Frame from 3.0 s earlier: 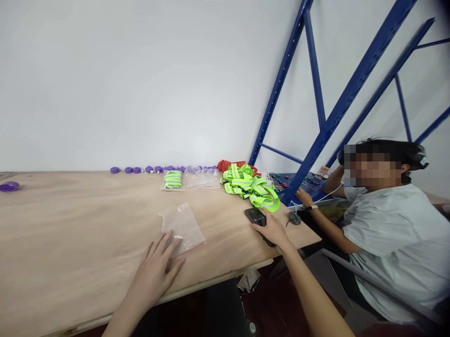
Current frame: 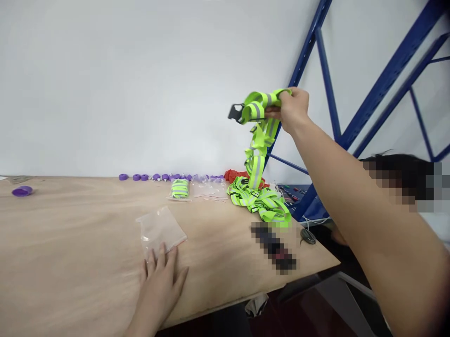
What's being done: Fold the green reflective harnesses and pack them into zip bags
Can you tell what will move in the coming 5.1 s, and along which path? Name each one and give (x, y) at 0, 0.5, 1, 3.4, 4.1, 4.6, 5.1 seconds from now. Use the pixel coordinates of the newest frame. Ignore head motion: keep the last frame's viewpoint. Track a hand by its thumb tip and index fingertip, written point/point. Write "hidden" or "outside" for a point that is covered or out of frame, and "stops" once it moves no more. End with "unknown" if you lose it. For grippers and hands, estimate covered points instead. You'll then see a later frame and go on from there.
green reflective harness: (260, 131) (242, 147) (209, 184) hidden (183, 256) (193, 179) (184, 211)
left hand: (181, 268)/(174, 249) (202, 197)/(202, 173) (154, 190)/(142, 191) unknown
right hand: (280, 92)/(277, 88) (278, 32)/(284, 35) (266, 126)/(272, 131) unknown

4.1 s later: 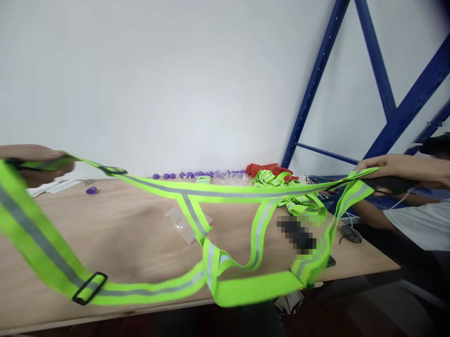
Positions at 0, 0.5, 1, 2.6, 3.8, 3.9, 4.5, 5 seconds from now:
clear plastic zip bag: (186, 223) (186, 223) (186, 223) (213, 159) (231, 180) stops
green reflective harness: (211, 245) (215, 174) (209, 205) (201, 217) (195, 229) (193, 228) (205, 226) (202, 225)
right hand: (372, 144)/(368, 159) (300, 169)/(292, 158) (282, 252)/(272, 235) (245, 297)/(230, 280) (221, 238)/(214, 227) (199, 240)/(194, 226) (215, 213)/(209, 214) (213, 215)/(213, 209)

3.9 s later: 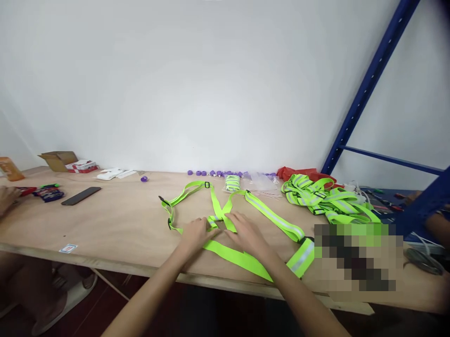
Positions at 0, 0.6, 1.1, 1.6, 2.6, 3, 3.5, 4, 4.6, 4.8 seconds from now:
green reflective harness: (224, 218) (234, 218) (232, 217) (234, 223) (228, 219) stops
left hand: (216, 227)/(206, 227) (200, 238)/(202, 241) (217, 236)/(219, 224) (237, 210)/(234, 208) (303, 296)/(303, 261) (278, 313)/(297, 289) (274, 303)/(296, 287) (285, 291)/(292, 278) (167, 211)/(159, 211) (157, 203)/(153, 204)
right hand: (230, 229)/(225, 216) (243, 209)/(237, 209) (243, 210)/(242, 205) (250, 255)/(241, 245) (310, 277)/(297, 269) (336, 295)/(330, 307) (347, 276)/(353, 290) (291, 248)/(287, 242) (283, 269)/(277, 258) (286, 258)/(287, 254)

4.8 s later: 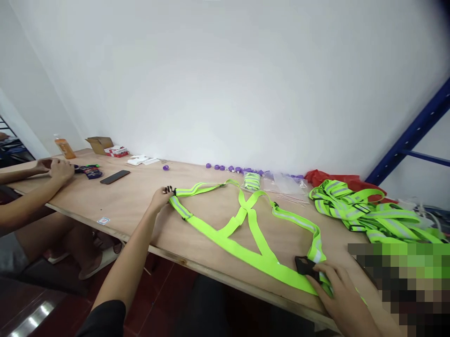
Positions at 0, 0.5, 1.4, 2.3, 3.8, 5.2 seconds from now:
green reflective harness: (246, 217) (247, 220) (262, 239) (259, 242) (256, 240) (256, 238)
left hand: (176, 193)/(172, 193) (168, 189)/(172, 188) (264, 259)/(267, 241) (252, 269)/(266, 244) (210, 256)/(218, 248) (248, 279)/(247, 245)
right hand: (309, 274)/(309, 269) (313, 271)/(309, 260) (308, 274)/(301, 256) (304, 284)/(303, 255) (327, 293)/(317, 280) (286, 199)/(285, 199)

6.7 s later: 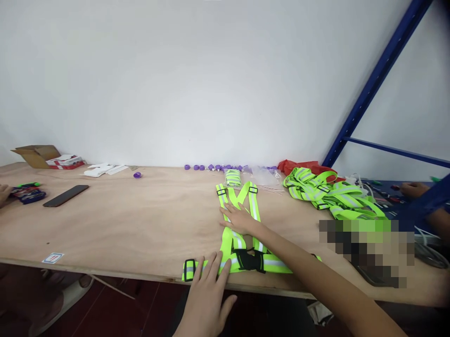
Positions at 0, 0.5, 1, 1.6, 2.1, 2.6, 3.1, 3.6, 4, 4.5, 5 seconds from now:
green reflective harness: (240, 236) (242, 236) (245, 235) (245, 233) (250, 233) (251, 228) (249, 230) (249, 231) (244, 228) stops
left hand: (228, 291)/(233, 260) (222, 288)/(228, 256) (190, 275)/(195, 250) (194, 276)/(196, 257) (224, 233)/(222, 221) (290, 260)/(284, 245) (285, 279)/(283, 266) (269, 291)/(272, 270) (270, 300)/(267, 278) (248, 290)/(258, 296) (250, 284)/(236, 261)
right hand: (220, 222)/(219, 209) (227, 209)/(228, 196) (238, 289)/(229, 268) (243, 288)/(234, 266) (245, 294)/(236, 265) (280, 295)/(266, 281) (313, 277)/(305, 257) (306, 266)/(302, 246) (240, 275)/(240, 248) (226, 271)/(228, 249) (228, 257)/(231, 241)

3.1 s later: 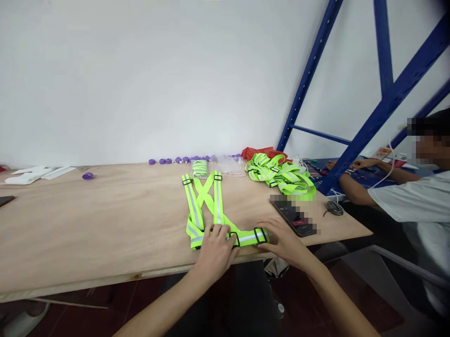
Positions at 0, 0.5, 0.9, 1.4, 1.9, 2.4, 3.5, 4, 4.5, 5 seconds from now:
green reflective harness: (210, 213) (208, 214) (203, 213) (202, 212) (204, 211) (206, 209) (204, 216) (208, 224) (211, 222) (215, 214)
left hand: (238, 248)/(237, 238) (224, 261)/(228, 243) (226, 268)/(225, 250) (201, 264)/(210, 266) (210, 260)/(197, 244) (201, 244)/(194, 225) (194, 254)/(200, 233) (196, 269)/(210, 254) (205, 269)/(216, 248) (205, 246)/(219, 236)
right hand: (260, 241)/(254, 227) (249, 233)/(249, 218) (193, 253)/(195, 230) (184, 254)/(187, 234) (185, 241)/(191, 226) (191, 251)/(186, 226) (210, 259)/(204, 232) (227, 259)/(206, 248) (234, 248)/(218, 242) (226, 251)/(215, 239)

